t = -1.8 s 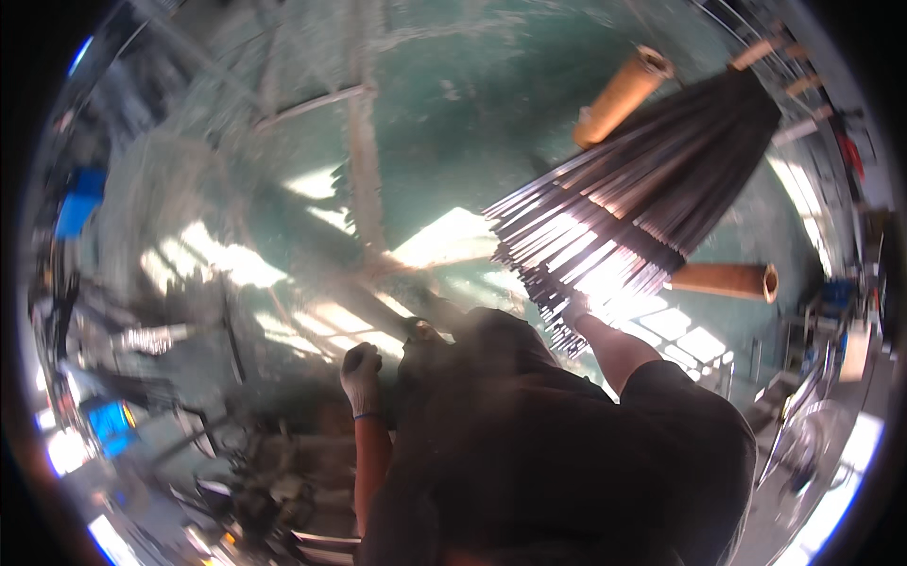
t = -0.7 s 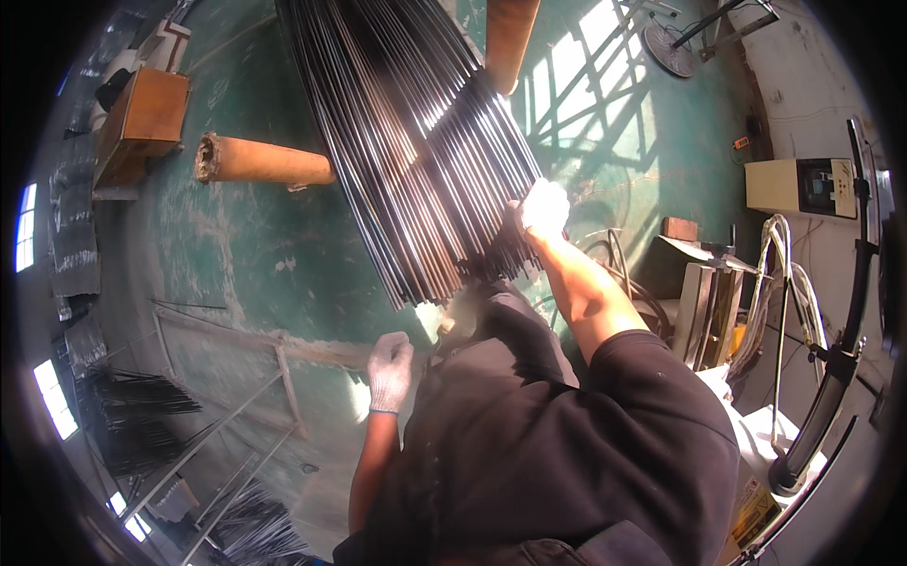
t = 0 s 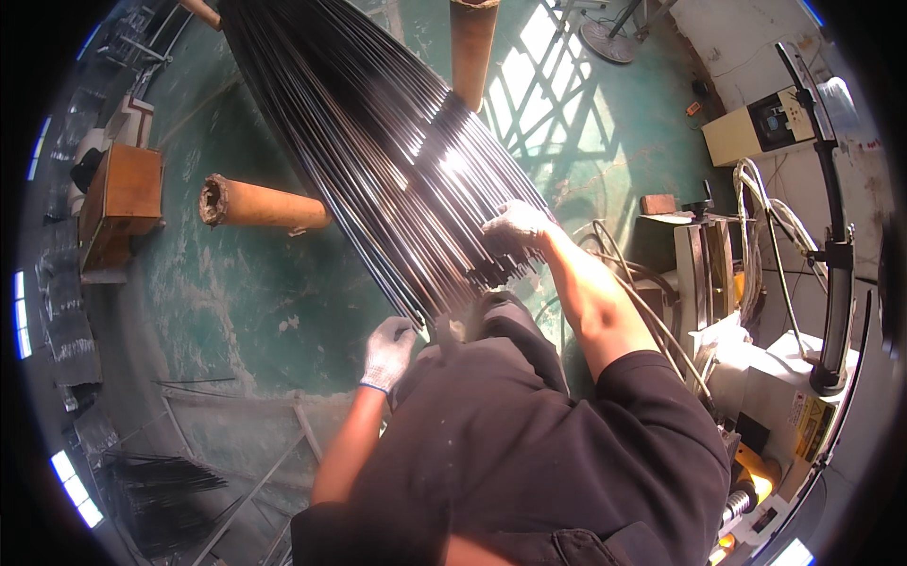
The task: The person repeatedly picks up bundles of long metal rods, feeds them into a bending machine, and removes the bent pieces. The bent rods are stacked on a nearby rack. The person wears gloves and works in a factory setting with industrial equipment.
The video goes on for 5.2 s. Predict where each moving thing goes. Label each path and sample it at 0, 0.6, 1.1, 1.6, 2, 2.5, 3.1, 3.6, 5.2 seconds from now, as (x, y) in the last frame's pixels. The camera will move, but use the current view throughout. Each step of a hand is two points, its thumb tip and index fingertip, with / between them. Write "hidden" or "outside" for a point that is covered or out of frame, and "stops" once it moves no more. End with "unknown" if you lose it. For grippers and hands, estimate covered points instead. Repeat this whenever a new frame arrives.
bundle of dark metal rods: hidden (399, 200) (440, 260) (489, 320) (497, 352) (519, 367) (554, 455) (602, 513) (689, 514)
left hand: (409, 331)/(408, 326) (430, 284)/(433, 286) (446, 262)/(449, 268) (495, 321)/(502, 334) (505, 353)/(521, 359) (513, 348)/(526, 352) (534, 369)/(535, 380) (610, 427)/(593, 441) (728, 325)/(732, 322)
right hand: (486, 228)/(491, 231) (501, 305)/(513, 325) (550, 521)/(560, 519) (557, 500)/(567, 497) (565, 536)/(573, 532) (554, 499)/(560, 501) (590, 529)/(590, 530) (606, 559)/(613, 565) (702, 518)/(695, 515)

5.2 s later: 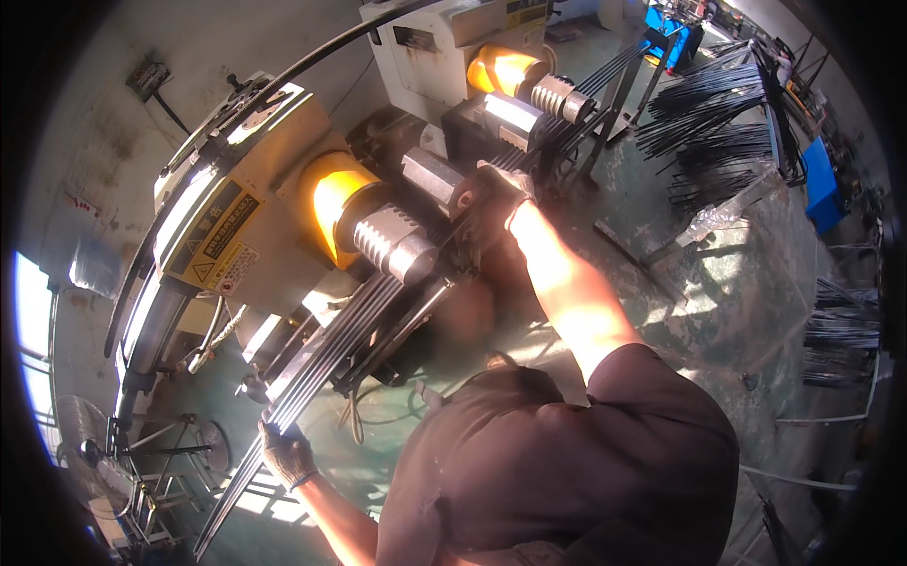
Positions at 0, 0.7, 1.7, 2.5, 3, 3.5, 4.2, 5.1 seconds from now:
bundle of dark metal rods: (475, 212) (472, 217) (483, 192) (482, 196) (470, 195) (474, 210) (410, 267) (374, 289)
left hand: (277, 426)/(273, 416) (268, 403)/(269, 392) (274, 415)/(274, 404) (301, 394)/(296, 396) (306, 393)/(299, 387) (294, 413)/(302, 399) (231, 514)/(232, 503) (206, 526)/(205, 519)
right hand: (466, 179)/(472, 190) (475, 164)/(474, 173) (471, 170)/(469, 190) (471, 168)/(476, 189) (466, 171)/(474, 184) (484, 166)/(483, 185) (547, 243)/(544, 235) (508, 336)/(512, 339)

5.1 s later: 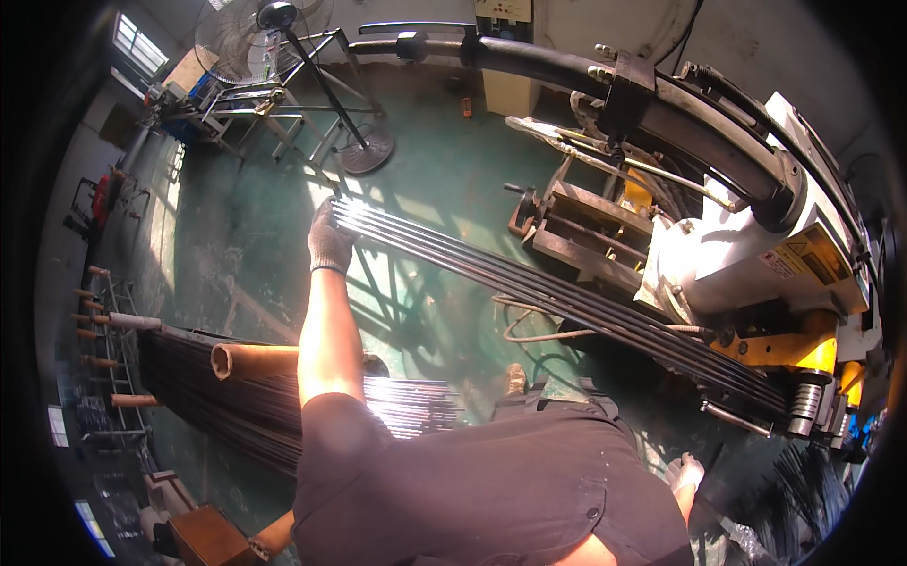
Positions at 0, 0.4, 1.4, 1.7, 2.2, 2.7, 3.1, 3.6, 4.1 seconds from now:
bundle of dark metal rods: (777, 400) (775, 400) (807, 416) (807, 416) (807, 416) (807, 416) (807, 416) (807, 416) (811, 409)
left hand: (332, 202)/(338, 195) (333, 207)/(345, 199) (450, 306)/(465, 305) (555, 366)/(568, 373) (599, 374)/(591, 366) (617, 408)/(611, 407) (638, 405)/(632, 399) (588, 379)/(587, 378) (704, 326)/(684, 308)
right hand: (686, 454)/(682, 457) (676, 450)/(676, 451) (660, 468)/(656, 476) (674, 482)/(669, 488) (684, 481)/(678, 488) (709, 440)/(703, 446) (711, 459)/(706, 461) (685, 501)/(680, 506) (840, 441)/(845, 442)

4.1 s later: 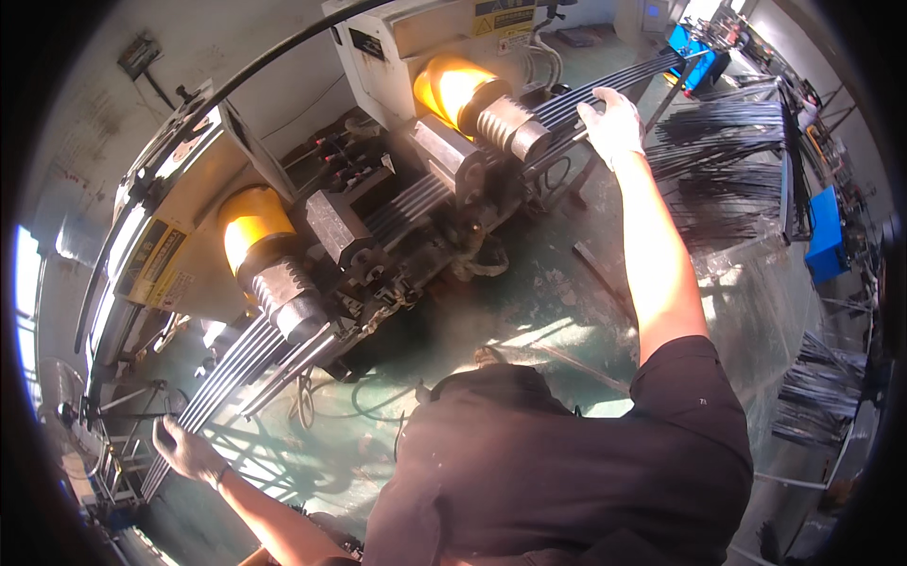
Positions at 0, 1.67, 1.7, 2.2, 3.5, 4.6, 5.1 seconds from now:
bundle of dark metal rods: (408, 208) (401, 215) (403, 213) (406, 210) (401, 222) (462, 200) (711, 299)
right hand: (581, 108)/(598, 93) outside outside (481, 9)/outside outside (417, 203)/(395, 209) (610, 279)/(598, 292)

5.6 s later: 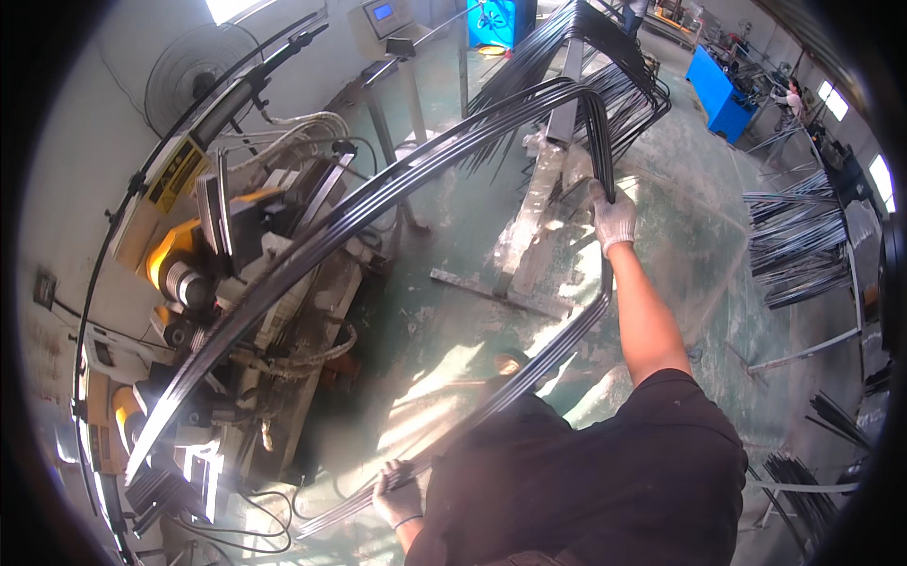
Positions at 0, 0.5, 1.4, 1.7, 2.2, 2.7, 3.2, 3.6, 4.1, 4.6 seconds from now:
bundle of dark metal rods: (609, 205) (624, 156) (609, 52) hidden hidden hidden hidden hidden hidden hidden
left hand: (379, 475)/(383, 465) (474, 382)/(466, 378) (471, 408)/(460, 409) (483, 461)/(471, 462) outside outside outside outside outside outside
right hand: (593, 185)/(596, 198) (605, 150)/(612, 153) (591, 85)/(597, 72) (549, 271)/(556, 261) (415, 435)/(408, 422) (367, 562)/(354, 555) outside outside outside outside

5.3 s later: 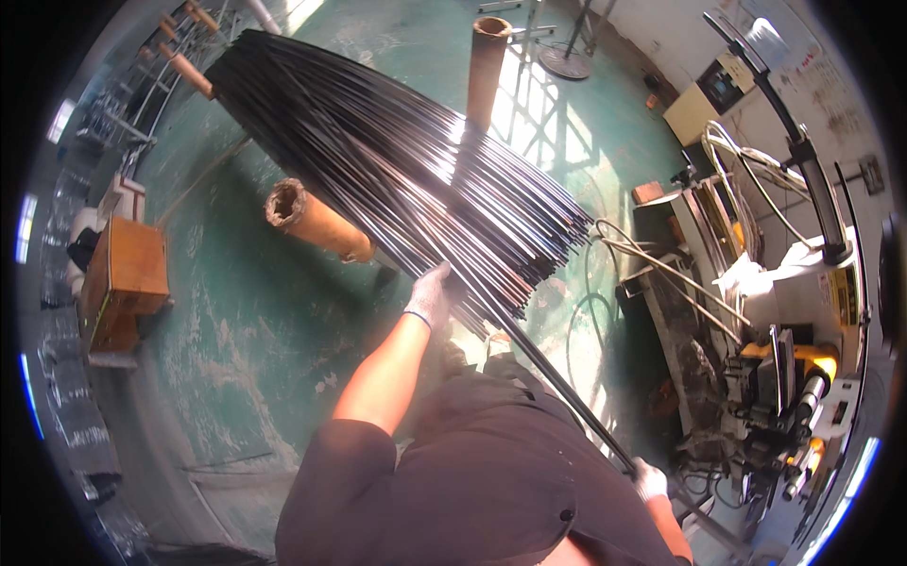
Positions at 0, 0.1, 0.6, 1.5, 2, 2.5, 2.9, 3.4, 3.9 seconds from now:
bundle of dark metal rods: (451, 272) (456, 282) (479, 308) (728, 405) (764, 418) (780, 437) (773, 435) stops
left hand: (448, 263)/(456, 266) (451, 255)/(457, 259) (513, 317)/(517, 318) (762, 304)/(765, 291) (755, 265)/(756, 262) (750, 238)/(751, 239) (758, 276)/(755, 271) (751, 243)/(753, 241) (756, 248)/(757, 249)
right hand: (621, 477)/(629, 472) (634, 507)/(640, 503) (626, 463)/(629, 464) (716, 461)/(716, 459) (760, 445)/(758, 443) (777, 454)/(779, 449) (773, 419)/(766, 423) (781, 429)/(774, 424) (780, 446)/(776, 438)

